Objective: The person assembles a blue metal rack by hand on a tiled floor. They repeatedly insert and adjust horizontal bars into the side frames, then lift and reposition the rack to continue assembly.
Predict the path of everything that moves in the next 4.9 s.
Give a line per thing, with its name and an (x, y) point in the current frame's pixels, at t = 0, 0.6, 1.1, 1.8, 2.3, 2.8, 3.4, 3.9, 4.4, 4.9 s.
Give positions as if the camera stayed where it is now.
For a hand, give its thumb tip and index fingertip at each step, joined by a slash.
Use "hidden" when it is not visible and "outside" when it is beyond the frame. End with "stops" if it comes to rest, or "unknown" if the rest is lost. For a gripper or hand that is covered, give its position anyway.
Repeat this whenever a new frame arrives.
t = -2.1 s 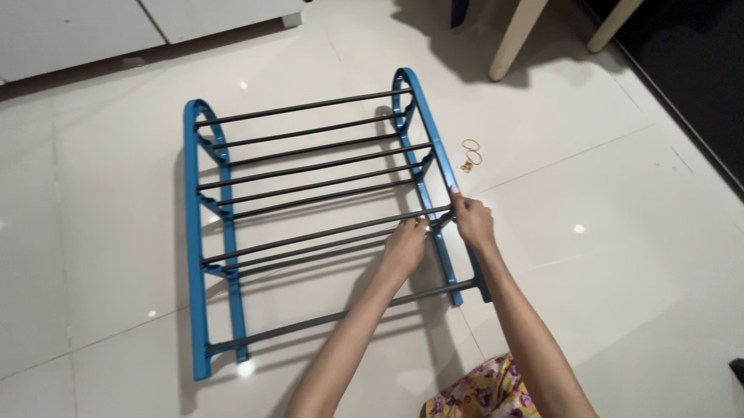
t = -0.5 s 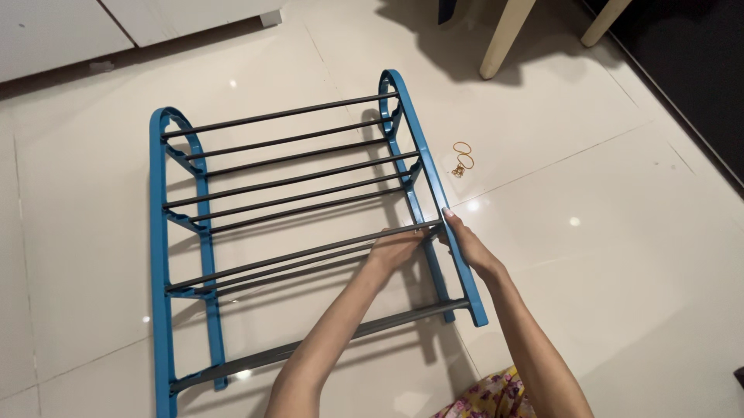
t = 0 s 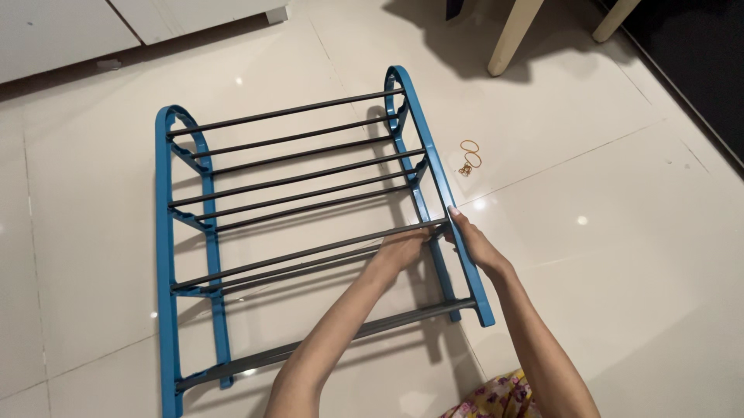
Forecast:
blue shoe rack with black bars: (307, 226) (304, 220) (313, 232) (291, 215) (298, 216) (297, 221) (321, 213) stops
left hand: (420, 236)/(426, 236) (420, 231)/(424, 222) (453, 309)/(433, 308) (420, 270)/(420, 267) (432, 274)/(433, 271) (408, 290)/(392, 289) (360, 307)/(350, 304) (260, 342)/(257, 332) (200, 301)/(195, 274) (202, 296)/(196, 270)
right hand: (457, 210)/(445, 233) (450, 203)/(446, 220) (460, 259)/(457, 254) (441, 226)/(441, 220) (451, 232)/(450, 233) (451, 236)/(449, 240) (482, 227)/(483, 231) (405, 257)/(416, 237) (238, 344)/(239, 336) (236, 343)/(227, 333)

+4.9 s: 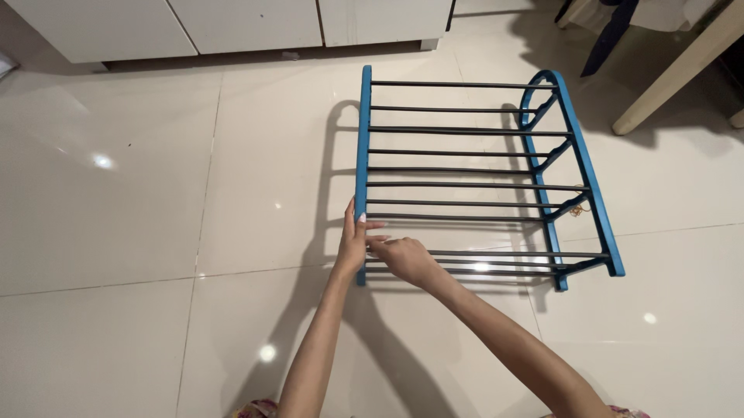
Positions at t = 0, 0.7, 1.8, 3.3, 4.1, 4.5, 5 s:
blue shoe rack with black bars: (470, 176) (466, 176) (452, 169) (462, 170) (460, 168) (463, 169) (454, 173)
left hand: (360, 214)/(354, 198) (366, 222)/(359, 204) (489, 286)/(497, 280) (466, 275)/(484, 264) (365, 233)/(343, 208) (368, 222)/(348, 206) (360, 198)/(353, 205)
right hand: (378, 256)/(371, 247) (415, 256)/(411, 250) (557, 255)/(582, 208) (589, 244)/(606, 236) (383, 261)/(390, 262) (393, 272)/(391, 257) (578, 190)/(588, 199)

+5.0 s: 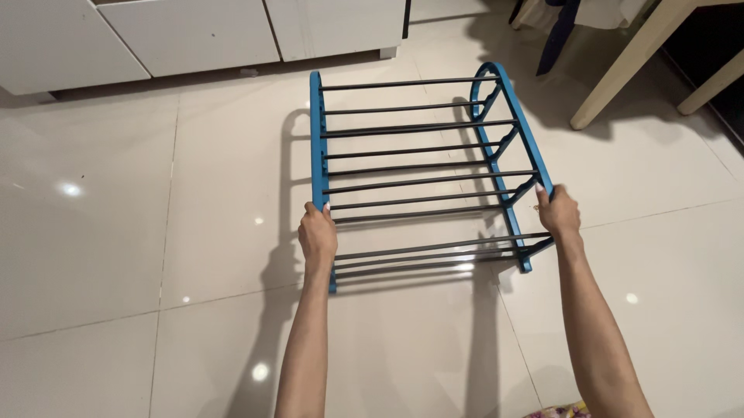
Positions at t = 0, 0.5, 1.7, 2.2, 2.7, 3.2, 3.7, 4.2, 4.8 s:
blue shoe rack with black bars: (418, 176) (423, 152) (436, 132) (437, 139) (436, 142) (459, 157) (442, 143) (453, 145) (457, 149)
left hand: (326, 207)/(320, 215) (316, 214)/(309, 212) (305, 166)/(279, 146) (289, 152)/(271, 113) (289, 166)/(268, 132) (336, 141)/(285, 99) (396, 92)/(377, 47) (436, 101)/(387, 63) (422, 128)/(415, 99)
right hand: (539, 186)/(550, 193) (553, 195)/(554, 201) (596, 109)/(586, 117) (586, 123)/(588, 130) (575, 133)/(604, 123) (652, 114)/outside (514, 80)/(537, 41) (530, 85)/(542, 62) (525, 141)/(533, 97)

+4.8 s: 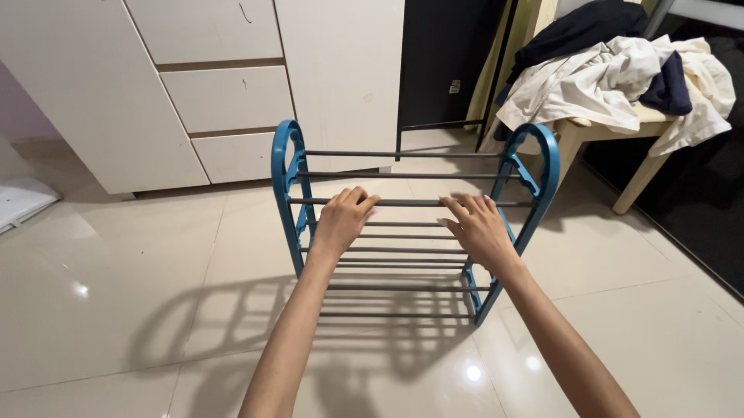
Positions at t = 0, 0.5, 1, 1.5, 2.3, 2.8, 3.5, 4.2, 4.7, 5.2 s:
blue shoe rack with black bars: (402, 228) (396, 234) (400, 230) (399, 238) (381, 236) (387, 230) (407, 217) (405, 212) (410, 220) (409, 231)
left hand: (380, 215)/(377, 199) (373, 218)/(365, 212) (409, 219)/(398, 213) (480, 227)/(466, 222) (524, 203)/(499, 181) (501, 213)/(495, 179) (402, 197)/(403, 189) (374, 188)/(319, 151) (334, 193)/(307, 141) (305, 175)/(294, 138)
right hand: (441, 222)/(443, 198) (538, 175)/(556, 153) (543, 175)/(555, 148) (549, 183)/(532, 183) (503, 233)/(508, 211) (547, 179)/(532, 166) (461, 206)/(462, 199) (364, 238)/(367, 209) (452, 208)/(457, 183) (459, 216)/(464, 210)

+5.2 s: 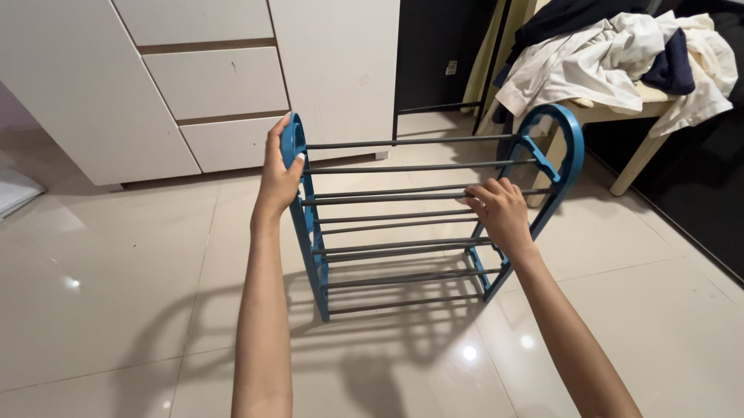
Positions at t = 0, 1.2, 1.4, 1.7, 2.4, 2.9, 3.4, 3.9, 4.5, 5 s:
blue shoe rack with black bars: (413, 216) (422, 225) (427, 222) (414, 223) (419, 221) (419, 226) (407, 224) stops
left hand: (301, 158)/(287, 117) (379, 212)/(351, 214) (391, 209)/(365, 207) (399, 207)/(371, 210) (552, 216)/(535, 215) (541, 208)/(531, 187) (507, 182)/(504, 182) (509, 189)/(502, 182) (420, 219)/(398, 219) (422, 218)/(398, 216)
right hand: (464, 200)/(469, 193) (599, 186)/(603, 174) (618, 180)/(563, 189) (599, 190)/(548, 185) (575, 190)/(559, 184) (562, 188)/(553, 178) (559, 192)/(553, 181) (561, 183)/(554, 173) (561, 187)/(548, 178) (534, 233)/(541, 222)

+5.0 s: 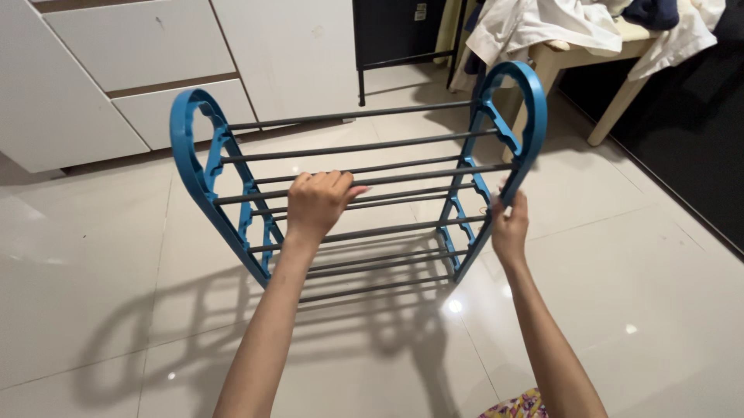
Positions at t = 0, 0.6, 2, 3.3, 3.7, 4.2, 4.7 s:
blue shoe rack with black bars: (363, 193) (359, 198) (361, 194) (387, 188) stops
left hand: (369, 190)/(343, 188) (433, 244)/(449, 236) (299, 245)/(301, 236) (272, 226)/(255, 211) (270, 225)/(261, 219) (268, 225)/(260, 218) (264, 228)/(256, 222)
right hand: (493, 196)/(501, 184) (485, 229)/(486, 221) (484, 233)/(487, 225) (294, 238)/(300, 231) (289, 231)/(292, 233) (277, 232)/(288, 232) (308, 235)/(321, 232)

